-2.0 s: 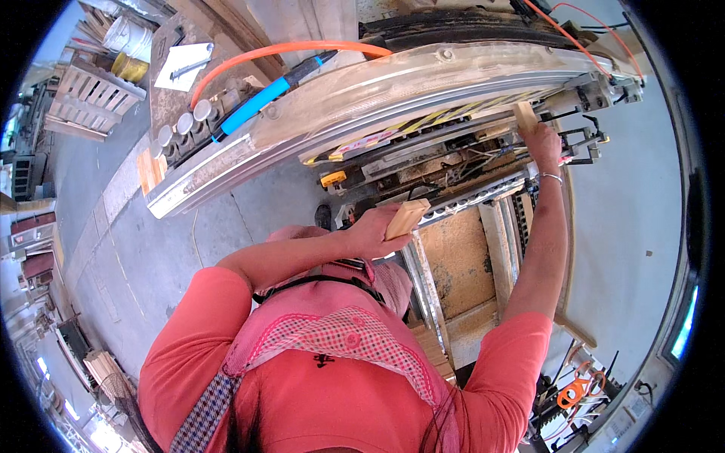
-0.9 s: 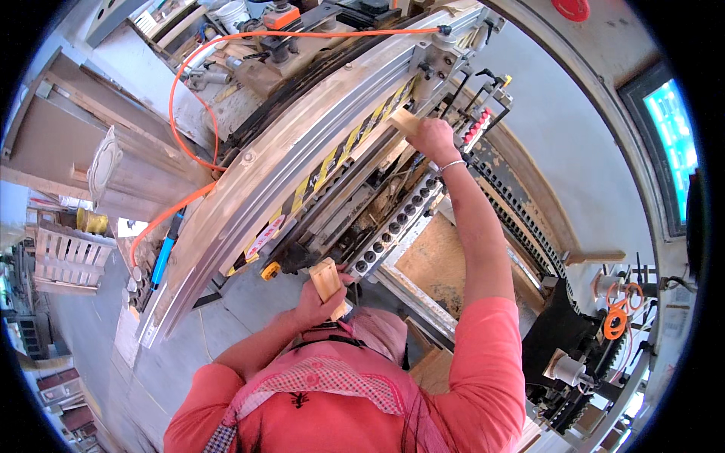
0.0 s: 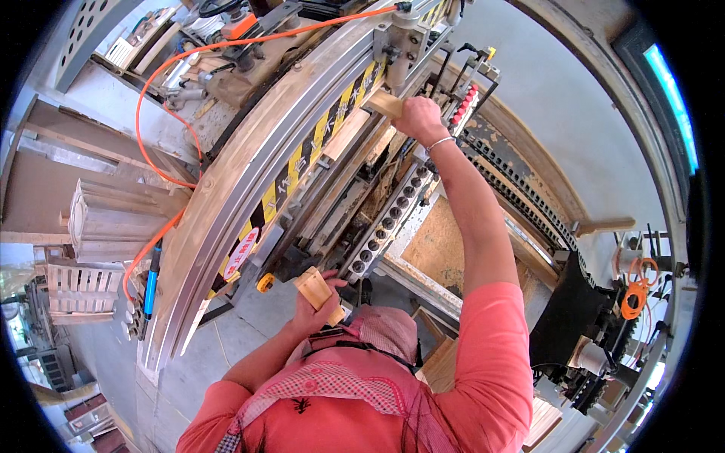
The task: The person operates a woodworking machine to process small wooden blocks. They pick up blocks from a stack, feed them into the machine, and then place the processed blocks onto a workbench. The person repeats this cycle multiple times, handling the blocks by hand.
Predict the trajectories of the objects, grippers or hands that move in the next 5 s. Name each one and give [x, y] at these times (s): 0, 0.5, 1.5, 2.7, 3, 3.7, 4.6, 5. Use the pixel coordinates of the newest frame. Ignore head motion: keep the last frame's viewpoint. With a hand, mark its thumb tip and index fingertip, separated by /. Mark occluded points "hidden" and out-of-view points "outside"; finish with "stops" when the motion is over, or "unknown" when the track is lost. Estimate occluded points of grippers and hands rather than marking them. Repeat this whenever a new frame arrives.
small wooden block: [317, 293] [322, 294] [199, 400] [164, 342] [157, 348] [157, 350] [156, 342] [156, 342]
small wooden block: [390, 106] [388, 106] [400, 107] hidden hidden hidden hidden [392, 130]
left hand: [335, 297]/[335, 292] [334, 298]/[334, 285] [251, 349]/[259, 343] [185, 328]/[185, 325] [197, 345]/[196, 338] [196, 344]/[195, 341] [199, 345]/[197, 343] [227, 350]/[230, 350]
right hand: [395, 122]/[410, 114] [395, 121]/[407, 114] [409, 108]/[422, 89] [409, 351]/[415, 343] [403, 363]/[409, 355] [407, 374]/[412, 369] [396, 383]/[401, 379] [365, 382]/[373, 385]

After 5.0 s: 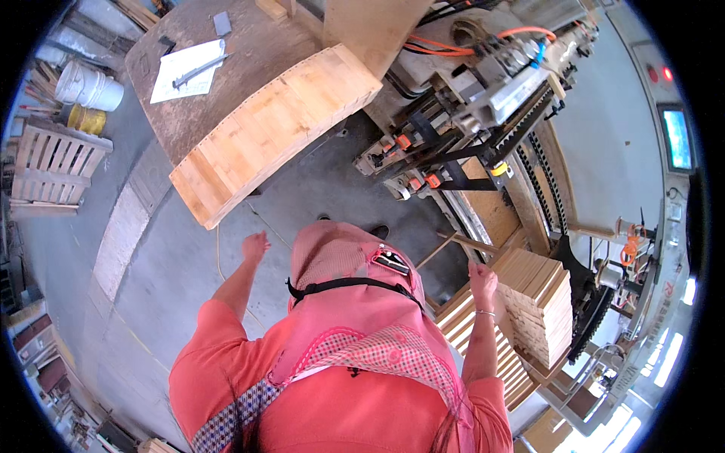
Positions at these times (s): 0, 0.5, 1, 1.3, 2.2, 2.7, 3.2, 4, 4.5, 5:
small wooden block: [555, 85] [555, 85] [555, 85] [555, 85] [552, 72] [543, 68] [546, 162] [541, 245] [527, 257] [523, 252]
small wooden block: hidden hidden hidden hidden hidden hidden hidden [474, 316] [474, 316] [461, 307]
left hand: [266, 235]/[267, 237] [478, 270]/[494, 245] [467, 254]/[487, 247] [460, 217]/[470, 210] [512, 166]/[512, 160] [509, 161]/[509, 155] [534, 180]/[533, 165] [532, 243]/[527, 244] [530, 243]/[520, 245] [525, 237]/[517, 241]
right hand: [472, 266]/[474, 271] [484, 234]/[460, 218] [509, 241]/[497, 227] [509, 246]/[504, 250] [546, 89]/[553, 85] [539, 83]/[543, 79] [530, 185]/[534, 180] [515, 252]/[515, 259] [456, 332]/[457, 336] [436, 306]/[442, 311]

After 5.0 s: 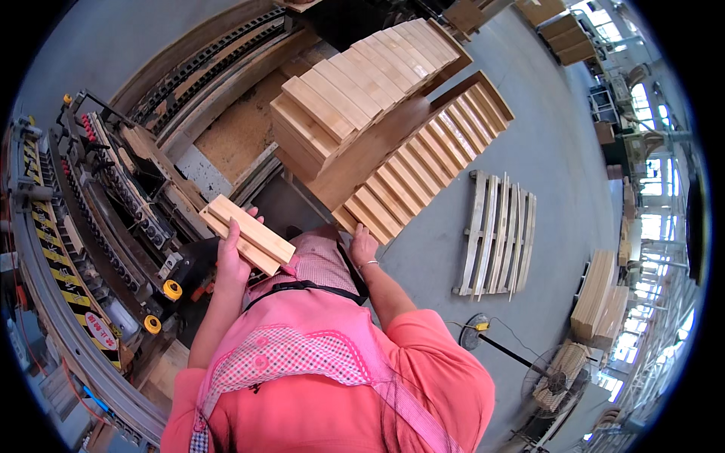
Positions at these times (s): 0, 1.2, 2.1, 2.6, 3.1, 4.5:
small wooden block: [247, 234] [224, 261] [137, 302] [132, 277] stops
small wooden block: [349, 224] [241, 249] [142, 256] [91, 177] [77, 194] [74, 199]
left hand: [231, 220]/[244, 210] [250, 242]/[249, 226] [146, 270]/[151, 258] [144, 264]/[151, 257] [145, 266]/[151, 259] [149, 269]/[143, 260]
right hand: [353, 238]/[359, 229] [263, 256]/[263, 228] [166, 245]/[158, 238] [99, 181]/[100, 175] [85, 189]/[82, 179] [82, 194]/[81, 181]

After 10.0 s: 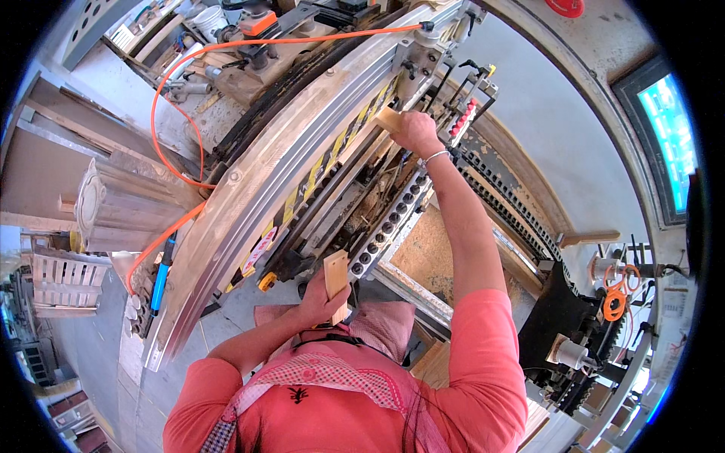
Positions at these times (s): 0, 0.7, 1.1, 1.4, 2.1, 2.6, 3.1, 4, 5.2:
small wooden block: [338, 284] [337, 284] [336, 283] [335, 282] [335, 284] [331, 285] [205, 375] [158, 336] [150, 333]
left hand: [346, 289]/[344, 268] [346, 290]/[344, 269] [345, 290]/[343, 269] [345, 290]/[344, 271] [343, 293]/[342, 272] [349, 296]/[345, 271] [226, 359]/[222, 352] [164, 327]/[166, 326] [193, 357]/[194, 355]
right hand: [397, 134]/[406, 129] [393, 134]/[405, 127] [398, 131]/[411, 125] [400, 131]/[412, 124] [404, 127]/[408, 123] [397, 125]/[412, 120] [417, 125]/[430, 106] [426, 327]/[435, 321] [389, 422]/[393, 421]

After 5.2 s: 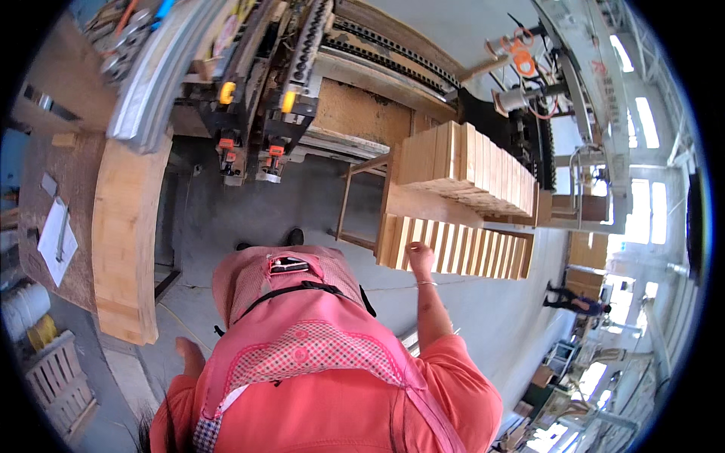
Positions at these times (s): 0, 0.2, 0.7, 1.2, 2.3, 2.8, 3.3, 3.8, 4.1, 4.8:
small wooden block: [387, 240] [387, 240] [385, 233] [382, 235] [376, 244] [401, 231] [477, 172] [481, 165] [489, 143] hidden
left hand: [185, 335]/[184, 334] [191, 291]/[192, 289] [231, 221]/[228, 217] [217, 195]/[215, 188] [235, 186]/[235, 180] [248, 189]/[248, 183] [249, 182]/[249, 178] [258, 159]/[260, 154] [275, 130]/[278, 124] [309, 66]/[308, 62]
right hand: [409, 245]/[411, 244] [380, 250]/[385, 247] [375, 240]/[385, 239] [373, 242]/[385, 242] [372, 264]/[368, 262] [402, 259]/[401, 256] [481, 198]/[475, 201] [478, 179]/[487, 183] [484, 155]/[494, 152] outside

